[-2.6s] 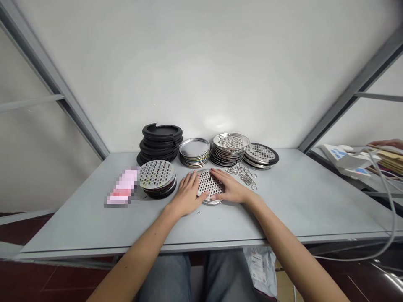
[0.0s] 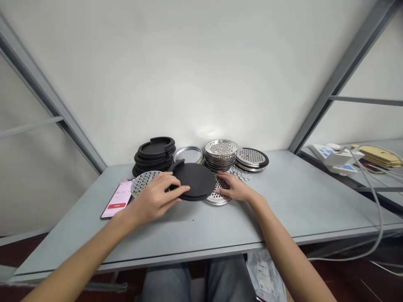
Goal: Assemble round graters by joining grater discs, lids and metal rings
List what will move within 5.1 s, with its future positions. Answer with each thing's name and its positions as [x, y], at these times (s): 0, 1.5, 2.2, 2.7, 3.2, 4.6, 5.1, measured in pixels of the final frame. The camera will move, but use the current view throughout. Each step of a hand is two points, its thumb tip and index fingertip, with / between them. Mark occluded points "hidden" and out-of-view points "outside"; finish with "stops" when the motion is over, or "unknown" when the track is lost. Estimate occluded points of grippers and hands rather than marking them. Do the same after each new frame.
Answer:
perforated steel grater disc with base: [219, 190] [226, 193] [234, 185] [222, 185] [237, 170] [216, 191] [212, 194]
round black plastic lid: [192, 180] [195, 193] [195, 193] [197, 197] [193, 197] [196, 198] [197, 199]
left hand: [178, 198]/[190, 189] [187, 214]/[192, 208] [187, 213]/[192, 207] [192, 216]/[195, 209] [189, 217]/[194, 209] [200, 207]/[196, 181] [201, 211]/[200, 187]
right hand: [216, 191]/[215, 175] [221, 191]/[225, 177] [238, 170]/[239, 167] [228, 170]/[228, 167] [250, 162]/[248, 158] [222, 177]/[221, 175] [217, 182]/[215, 177]

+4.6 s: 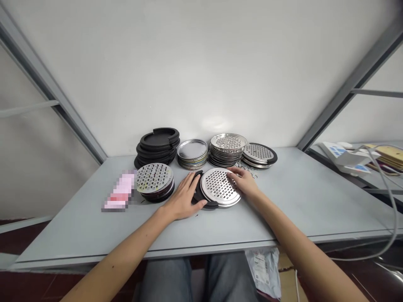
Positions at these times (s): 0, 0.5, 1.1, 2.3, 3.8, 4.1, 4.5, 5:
perforated steel grater disc with base: [220, 186] [216, 189] [213, 187] [208, 186] stops
right hand: [228, 172]/[226, 170] [222, 177]/[220, 172] [222, 180]/[220, 174] [223, 201]/[218, 171] [220, 205]/[214, 173] stops

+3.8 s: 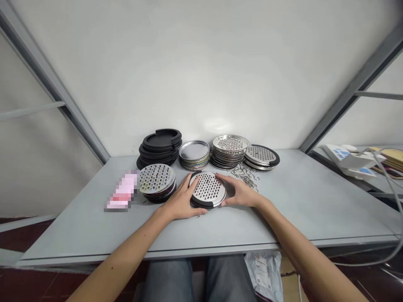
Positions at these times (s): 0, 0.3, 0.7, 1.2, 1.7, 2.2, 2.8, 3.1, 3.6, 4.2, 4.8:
right hand: [222, 206]/[216, 174] [222, 206]/[218, 172] [222, 208]/[216, 174] [222, 208]/[218, 172] [222, 210]/[215, 175] [224, 209]/[218, 173] [223, 209]/[218, 174] [223, 207]/[217, 174] [222, 207]/[217, 174] [221, 205]/[215, 176] [222, 191]/[217, 176]

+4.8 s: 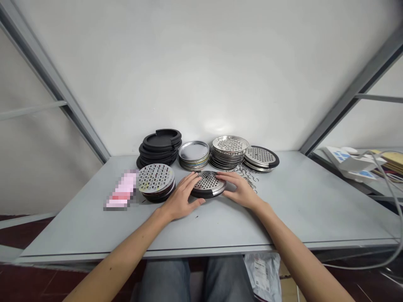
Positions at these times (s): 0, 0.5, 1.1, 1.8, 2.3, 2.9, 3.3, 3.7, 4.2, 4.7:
perforated steel grater disc with base: [207, 183] [207, 179] [206, 181] [206, 183] [204, 183] [214, 175] hidden hidden hidden hidden
round black plastic lid: [205, 190] [204, 186] [204, 187] [203, 189] [202, 189] [213, 179] [219, 181] [214, 188] [211, 191] [209, 192]
left hand: [203, 199]/[202, 178] [201, 194]/[202, 179] [201, 196]/[203, 182] [204, 201]/[204, 185] [204, 202]/[204, 185] [202, 199]/[199, 173] [203, 206]/[199, 172] [205, 212]/[202, 176] [205, 216]/[204, 181] [205, 216]/[205, 184]
right hand: [220, 191]/[216, 177] [222, 187]/[217, 174] [222, 187]/[216, 176] [221, 194]/[214, 178] [221, 193]/[214, 178] [229, 176]/[228, 170] [234, 169]/[232, 174] [226, 171]/[224, 182] [224, 176]/[225, 188] [221, 180]/[217, 181]

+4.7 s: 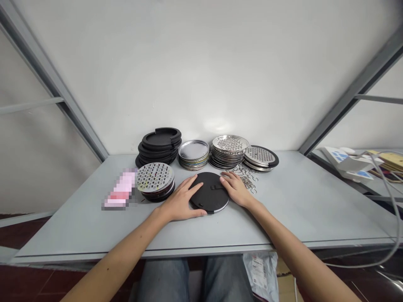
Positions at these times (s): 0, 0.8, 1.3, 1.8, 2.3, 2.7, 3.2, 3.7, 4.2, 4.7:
round black plastic lid: [209, 191] [209, 192] [207, 190] [203, 188] [202, 187] [199, 186] [198, 180] [197, 178] [197, 178] [198, 183]
left hand: [205, 216]/[204, 183] [204, 210]/[202, 179] [203, 212]/[206, 190] [198, 205]/[204, 192] [199, 206]/[205, 194] [205, 205]/[207, 195] [201, 195]/[204, 185] [196, 190]/[201, 181] [196, 190]/[201, 181] [204, 200]/[206, 190]
right hand: [221, 179]/[217, 180] [223, 176]/[218, 179] [228, 174]/[219, 177] [232, 171]/[224, 174] [232, 178]/[230, 175] [235, 180]/[229, 177] [232, 180]/[229, 178] [233, 178]/[230, 177] [234, 171]/[230, 169] [231, 175]/[227, 171]

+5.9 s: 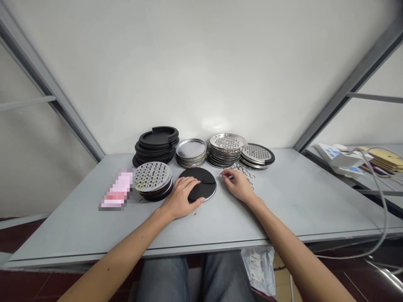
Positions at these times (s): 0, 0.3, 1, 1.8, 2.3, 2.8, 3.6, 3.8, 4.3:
small metal wire ring clip: [221, 175] [221, 175] [218, 176] [218, 175] [218, 175] [217, 176] [215, 170] [207, 165] [204, 170]
left hand: [202, 198]/[202, 183] [201, 200]/[200, 180] [202, 200]/[200, 182] [202, 201]/[199, 181] [202, 201]/[199, 183] [202, 199]/[199, 184] [206, 199]/[202, 183] [203, 198]/[201, 183] [200, 176]/[201, 168]
right hand: [225, 177]/[221, 176] [224, 177]/[220, 176] [223, 179]/[219, 177] [222, 176]/[219, 175] [222, 178]/[219, 176] [220, 177]/[216, 176] [217, 171]/[215, 170] [209, 166]/[205, 165] [210, 170]/[209, 168]

